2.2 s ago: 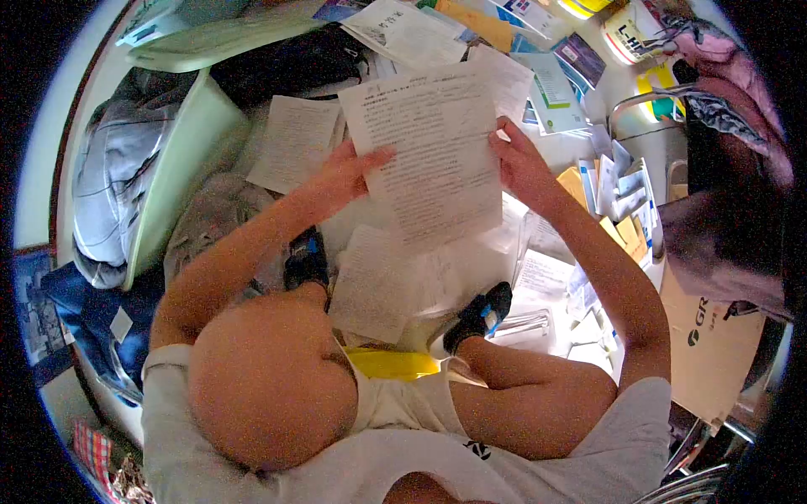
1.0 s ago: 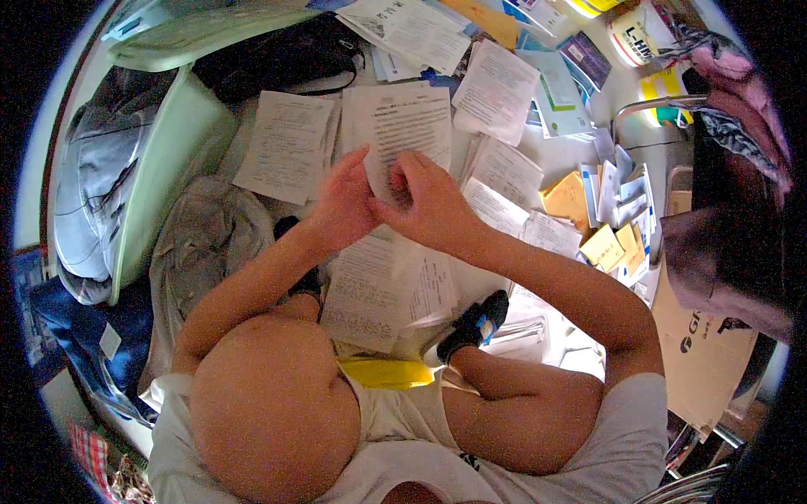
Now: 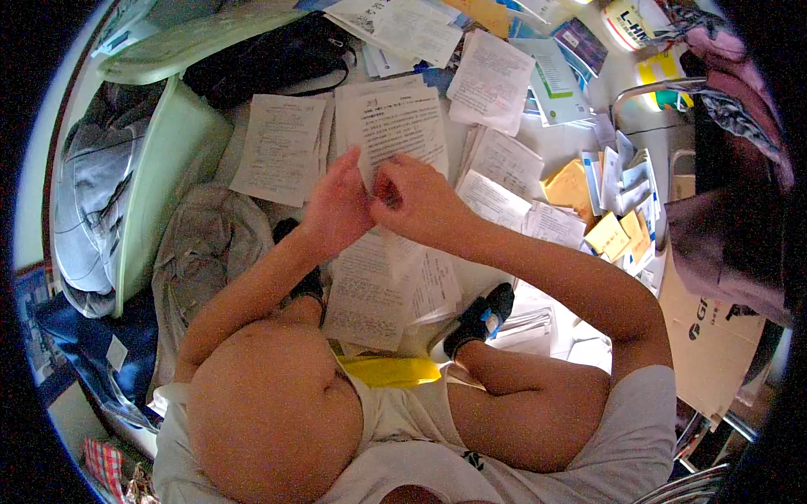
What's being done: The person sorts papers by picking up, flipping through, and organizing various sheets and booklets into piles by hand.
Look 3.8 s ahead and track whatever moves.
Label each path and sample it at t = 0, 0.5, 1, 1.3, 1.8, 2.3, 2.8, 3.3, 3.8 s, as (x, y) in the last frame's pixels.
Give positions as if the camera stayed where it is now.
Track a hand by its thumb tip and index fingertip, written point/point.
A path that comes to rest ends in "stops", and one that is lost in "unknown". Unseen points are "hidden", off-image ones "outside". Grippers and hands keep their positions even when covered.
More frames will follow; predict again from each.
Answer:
folded printed exam paper: (397, 139) (405, 153) (426, 137) (393, 161) (441, 157) (501, 74) (484, 116) stops
printed booklet with dark pictures: (367, 292) (367, 292) (367, 292) (367, 292) (367, 292) (367, 292) (371, 287) (395, 267) (409, 272)
left hand: (352, 148)/(396, 145) (344, 156)/(357, 148) (328, 154)/(335, 143) (353, 169)/(359, 159) (362, 171)/(376, 177) (356, 211)/(363, 212) (352, 256)/(344, 237) (365, 226)/(364, 221) (403, 250)/(397, 234)
right hand: (376, 204)/(391, 192) (473, 121)/(470, 122) (561, 105)/(551, 104) (440, 149)/(435, 137) (473, 150)/(473, 141) (526, 73)/(533, 73) (510, 200)/(501, 182) (464, 250)/(464, 236) (444, 255)/(452, 241)

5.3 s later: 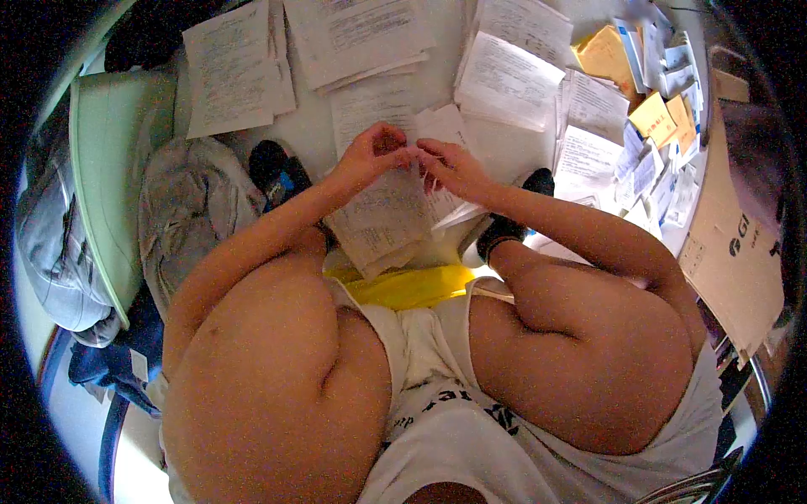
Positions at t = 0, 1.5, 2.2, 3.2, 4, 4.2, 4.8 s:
printed booklet with dark pictures: (382, 164) (390, 152) (389, 153) (400, 152) (402, 146) (399, 141) (377, 148)
left hand: (410, 149)/(404, 143) (284, 134)/(290, 131) (322, 136)/(287, 87) (379, 142)/(377, 106) (303, 125)/(278, 96) (310, 123)/(295, 91) (364, 142)/(359, 108)
right hand: (418, 156)/(412, 158) (494, 129)/(497, 134) (458, 143)/(446, 118) (399, 151)/(399, 134) (482, 135)/(473, 124) (479, 135)/(469, 121) (407, 158)/(390, 127)

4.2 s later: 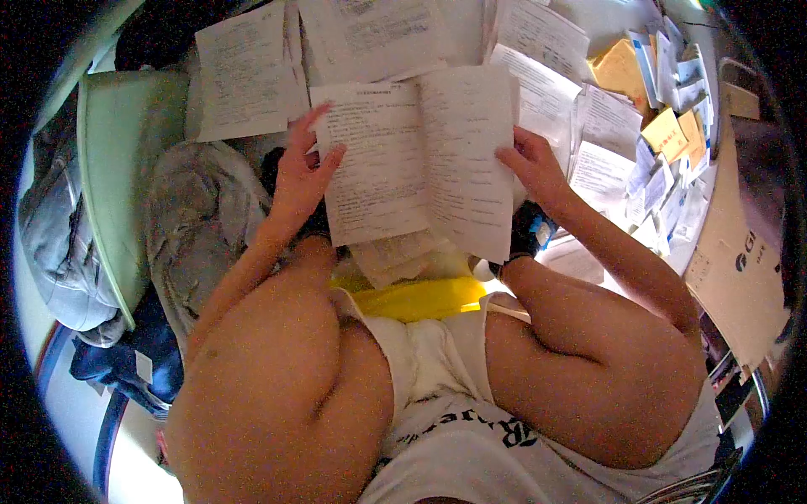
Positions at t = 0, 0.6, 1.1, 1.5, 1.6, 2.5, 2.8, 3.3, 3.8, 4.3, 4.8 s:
printed booklet with dark pictures: (420, 157) (398, 165) (410, 169) (412, 168) (415, 171) (452, 154) (590, 181) (601, 303) (588, 292) (592, 249) (592, 249)
left hand: (328, 135)/(313, 101) (384, 158)/(379, 121) (390, 163)/(393, 144) (392, 164)/(395, 147) (391, 161)/(397, 149) (404, 157)/(407, 137) (541, 184)/(543, 156) (445, 205)/(438, 186) (386, 186)/(389, 158) (391, 190)/(390, 163) (398, 203)/(409, 172)
right hand: (498, 152)/(487, 137) (428, 176)/(411, 143) (416, 179)/(417, 137) (414, 177)/(416, 135) (414, 177)/(418, 133) (513, 162)/(517, 124) (623, 197)/(621, 162) (624, 293)/(627, 286) (575, 274)/(597, 271) (593, 236)/(613, 224) (490, 208)/(490, 187)

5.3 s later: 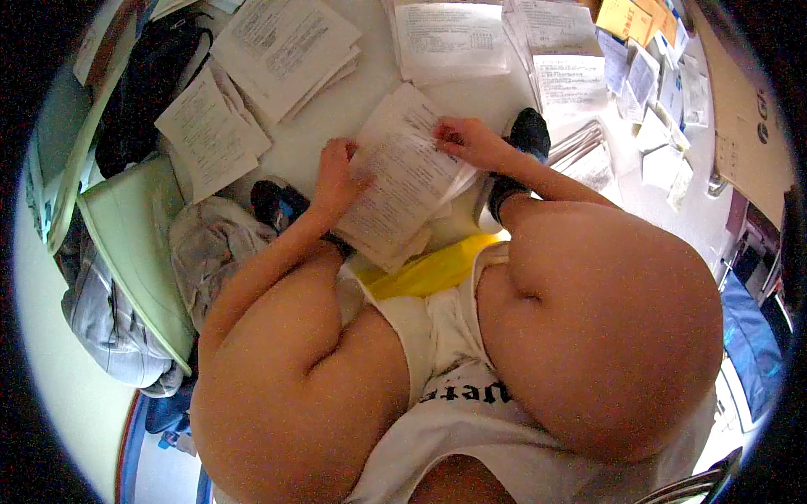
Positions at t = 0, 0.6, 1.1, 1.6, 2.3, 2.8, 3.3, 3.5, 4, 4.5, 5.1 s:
folded densely printed test sheet: (397, 174) (395, 172) (404, 181) (411, 179) (421, 184) (408, 179) (403, 179) (400, 184) (401, 193) (408, 190) (412, 183)
left hand: (369, 176)/(352, 145) (365, 167)/(360, 156) (380, 190)/(382, 174) (353, 160)/(342, 143) (333, 154)/(323, 148) (330, 155)/(322, 155) (353, 153)/(350, 150) (346, 153)/(345, 149) (349, 162)/(344, 160) (349, 157)/(342, 153) (352, 156)/(350, 153)
right hand: (439, 146)/(442, 137) (443, 117)/(440, 115) (452, 137)/(451, 131) (463, 136)/(468, 134) (458, 130)/(443, 117) (463, 130)/(463, 121) (435, 124)/(433, 112) (429, 130)/(429, 118) (433, 129)/(433, 114) (464, 128)/(455, 116) (448, 115)/(449, 105)

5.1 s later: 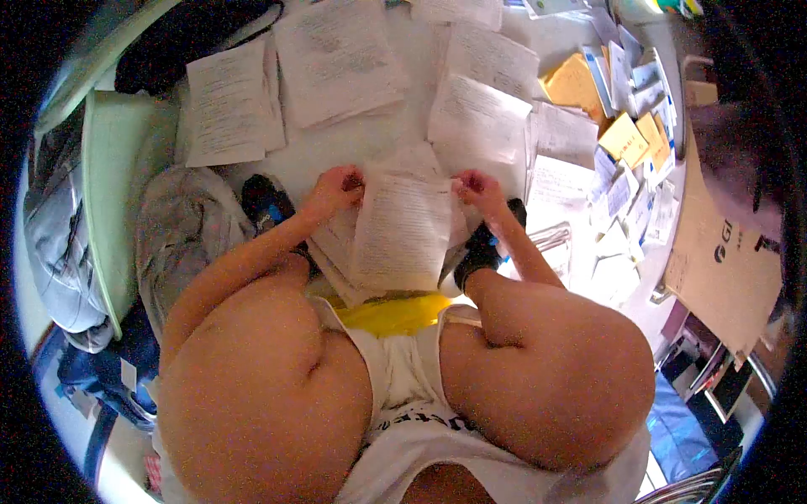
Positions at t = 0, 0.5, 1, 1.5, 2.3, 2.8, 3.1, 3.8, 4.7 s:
folded densely printed test sheet: (403, 233) (399, 208) (342, 96) (346, 44) stops
sheet with red markings: hidden hidden (352, 229) (352, 229) (396, 198) (386, 168) (385, 171) (385, 152) (356, 130)
left hand: (359, 189)/(358, 186) (345, 164)/(353, 149) (309, 120)/(312, 105) (329, 182)/(329, 162) (366, 197)/(363, 179) (367, 180)/(374, 171) (363, 178)/(369, 169) (340, 150)/(351, 148) (294, 110)/(290, 82)
right hand: (454, 184)/(457, 175) (448, 166)/(455, 159) (383, 66)/(391, 55) (394, 19)/(396, 1) (446, 181)/(438, 168) (429, 130)/(424, 111) (428, 136)/(413, 114) (413, 121)/(422, 116) (442, 149)/(446, 150)

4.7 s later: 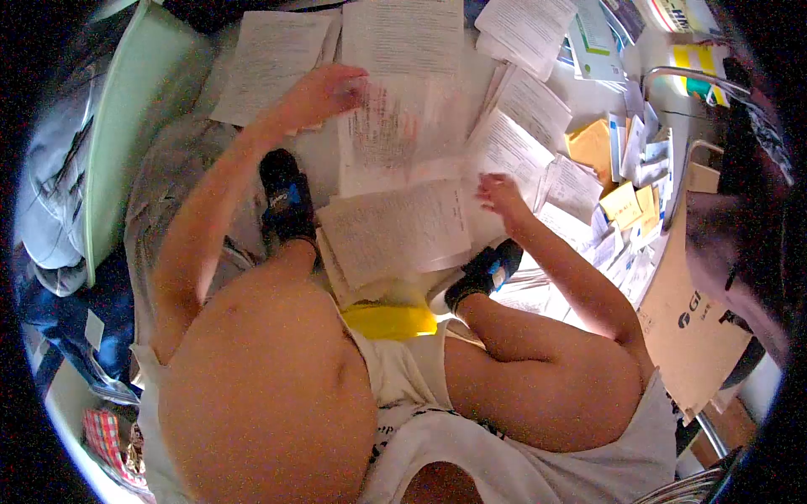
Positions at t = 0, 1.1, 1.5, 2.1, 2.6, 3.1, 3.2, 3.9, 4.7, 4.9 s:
sheet with red markings: (401, 136) (421, 156) (424, 153) (539, 25) (526, 45) stops
white printed worksheet: (393, 232) (393, 232) (393, 232) (393, 232) (393, 232) (408, 240) (407, 238) (429, 234) (517, 239) (593, 280)
left hand: (356, 98)/(360, 70) (392, 127)/(405, 105) (386, 130)/(381, 106) (355, 209)/(363, 180) (347, 198)/(350, 181) (353, 198)/(356, 185) (352, 201)/(355, 187) (382, 198)/(384, 169) (419, 213)/(423, 202) (370, 210)/(369, 196)
right hand: (476, 177)/(476, 179) (465, 148)/(461, 137) (474, 159)/(472, 151) (566, 35)/(567, 38) (572, 59)/(573, 46) (468, 198)/(467, 180) (461, 201)/(462, 190) (454, 184)/(458, 178) (534, 210)/(530, 207) (591, 282)/(592, 277)

